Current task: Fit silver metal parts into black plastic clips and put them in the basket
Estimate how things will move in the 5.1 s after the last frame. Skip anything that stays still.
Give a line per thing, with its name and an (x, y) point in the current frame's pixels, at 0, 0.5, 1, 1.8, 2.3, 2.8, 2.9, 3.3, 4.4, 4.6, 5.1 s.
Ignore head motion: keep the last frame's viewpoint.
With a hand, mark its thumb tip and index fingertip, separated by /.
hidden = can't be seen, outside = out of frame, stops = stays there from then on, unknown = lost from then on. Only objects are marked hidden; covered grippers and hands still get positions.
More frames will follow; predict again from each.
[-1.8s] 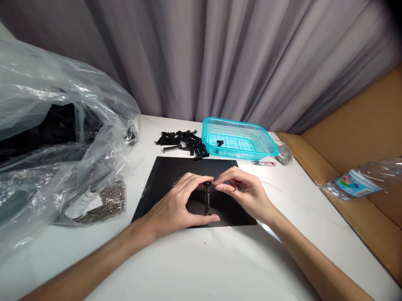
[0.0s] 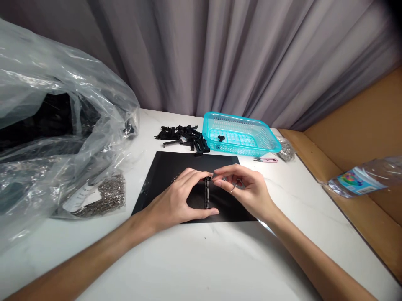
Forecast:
thin metal tool: (233, 188) (229, 191) (225, 193) (217, 200) (221, 203) hidden hidden hidden (236, 173) (233, 176) (228, 174)
left hand: (216, 212)/(214, 179) (215, 215)/(209, 182) (216, 215)/(206, 183) (215, 215)/(206, 185) (211, 209)/(205, 184) (213, 209)/(204, 181) (214, 210)/(204, 181) (214, 212)/(206, 183) (216, 216)/(210, 188) stops
right hand: (217, 183)/(216, 175) (218, 181)/(215, 185) (211, 183)/(210, 185) (214, 184)/(209, 187) (214, 188)/(204, 188) (226, 170)/(213, 172) (219, 176)/(215, 173) (208, 182)/(210, 179) (242, 154)/(225, 171) (232, 164)/(224, 183) (221, 172)/(216, 182)

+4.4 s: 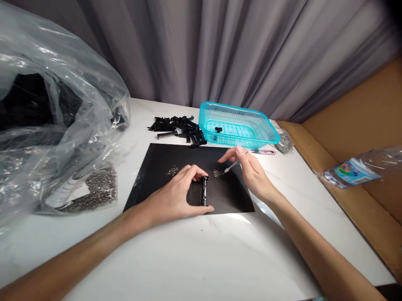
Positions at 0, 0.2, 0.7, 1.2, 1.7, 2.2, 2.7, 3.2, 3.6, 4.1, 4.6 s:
black plastic clip: (205, 191) (203, 189) (203, 187) (203, 188) (203, 189) (205, 192) (206, 192) (205, 191) (211, 188) (209, 194) (213, 191)
thin metal tool: (232, 166) (230, 168) (225, 166) (225, 168) (225, 169) (235, 159) (230, 159) (223, 167) (219, 163) (214, 171) (220, 167)
left hand: (212, 209)/(206, 181) (213, 208)/(206, 180) (216, 207)/(205, 180) (214, 207)/(207, 179) (212, 208)/(207, 180) (213, 210)/(209, 179) (212, 211)/(213, 175) (209, 205)/(212, 173) (208, 189)/(213, 173) (208, 179)/(207, 181) (207, 174)/(209, 178)
right hand: (239, 145)/(221, 163) (228, 156)/(220, 176) (217, 164)/(212, 175) (215, 168)/(210, 180) (214, 168)/(208, 179) (226, 157)/(228, 168) (223, 157)/(217, 169) (215, 169)/(207, 178) (215, 167)/(212, 177) (211, 170)/(211, 182) (211, 168)/(212, 181)

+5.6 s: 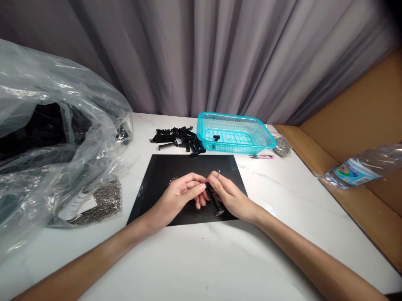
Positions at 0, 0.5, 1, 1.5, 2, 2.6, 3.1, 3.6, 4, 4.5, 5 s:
black plastic clip: (215, 199) (213, 200) (208, 188) (200, 176) (205, 170) (203, 170) (204, 169) (207, 177) (203, 184) (229, 136) (232, 132)
thin metal tool: (218, 175) (217, 175) (223, 174) (213, 191) (221, 189) (219, 192) (229, 184) (234, 181) (228, 189) (250, 142) (200, 204)
left hand: (209, 184)/(208, 187) (205, 180)/(207, 187) (200, 175)/(191, 181) (190, 167)/(183, 169) (190, 177)/(198, 167) (190, 178)/(197, 171) (191, 173)/(196, 169) (199, 193)/(203, 182) (202, 199)/(202, 187) (174, 161)/(175, 162) (168, 162)/(167, 149)
right hand: (209, 177)/(211, 192) (209, 178)/(212, 191) (216, 172)/(205, 183) (206, 187)/(205, 183) (216, 176)/(210, 169) (217, 177)/(209, 169) (215, 172)/(211, 162) (217, 172)/(211, 165) (211, 181)/(203, 173) (238, 133)/(243, 134) (186, 191)/(179, 179)

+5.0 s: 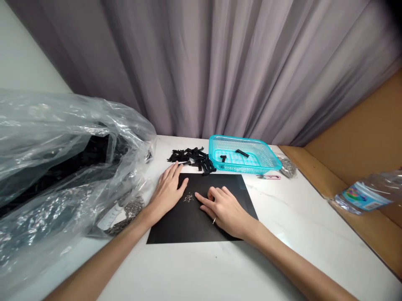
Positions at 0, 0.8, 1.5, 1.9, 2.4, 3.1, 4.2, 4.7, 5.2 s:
black plastic clip: (181, 163) (185, 173) (204, 193) (207, 188) (213, 194) stops
thin metal tool: (214, 220) (223, 223) (233, 202) hidden hidden (235, 203) hidden (228, 203) (227, 212)
left hand: (185, 178)/(184, 166) (185, 175)/(185, 176) (211, 196)/(210, 192) (211, 191)/(208, 187) (218, 199)/(216, 195) (214, 208)/(213, 189) (211, 204)/(218, 180) (211, 205)/(220, 183) (211, 205)/(219, 184)
right hand: (201, 206)/(195, 194) (214, 203)/(210, 207) (220, 191)/(217, 193) (220, 190)/(218, 193) (221, 191)/(220, 192) (217, 198)/(219, 199) (217, 203)/(218, 203) (216, 208)/(217, 208) (220, 211)/(218, 215)

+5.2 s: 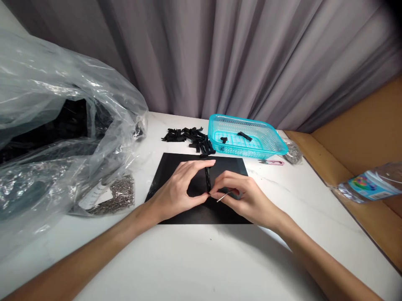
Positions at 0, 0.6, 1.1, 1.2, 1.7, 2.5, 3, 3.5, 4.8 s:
thin metal tool: (223, 196) (220, 187) (220, 188) (221, 187) (220, 187) (220, 197) (222, 184) (219, 191) (223, 187)
left hand: (205, 189)/(216, 166) (208, 191)/(216, 166) (206, 190)/(213, 163) (206, 189)/(213, 163) (205, 186)/(210, 160) (205, 188)/(220, 166) (206, 187)/(213, 159) (206, 189)/(219, 165) (209, 192)/(223, 170)
right hand: (215, 195)/(212, 199) (213, 194)/(213, 197) (215, 195)/(214, 193) (215, 193)/(214, 194) (217, 190)/(214, 192) (220, 190)/(212, 197) (216, 186)/(215, 190) (216, 192)/(211, 196) (215, 198)/(217, 193)

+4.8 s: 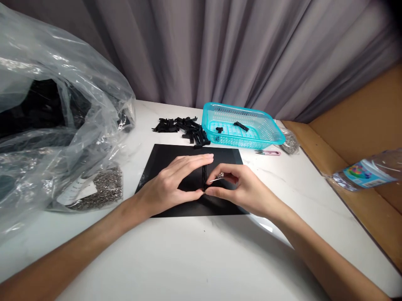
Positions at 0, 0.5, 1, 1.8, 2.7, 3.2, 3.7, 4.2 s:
black plastic clip: (204, 177) (200, 180) (200, 181) (199, 170) (199, 173) (198, 176) (199, 174) (200, 173)
thin metal tool: (215, 180) (214, 187) (214, 191) (224, 166) (218, 173) (217, 175) (238, 159) (236, 177)
left hand: (201, 185)/(215, 161) (202, 185)/(213, 162) (202, 187)/(214, 164) (204, 188)/(199, 152) (206, 189)/(201, 162) (206, 189)/(202, 166) (205, 190)/(202, 163) (205, 189)/(201, 161)
right hand: (208, 190)/(209, 186) (203, 193)/(207, 194) (205, 192)/(205, 194) (220, 164)/(218, 171) (214, 171)/(211, 176) (212, 172)/(210, 179) (232, 155)/(225, 163) (230, 177)/(217, 171)

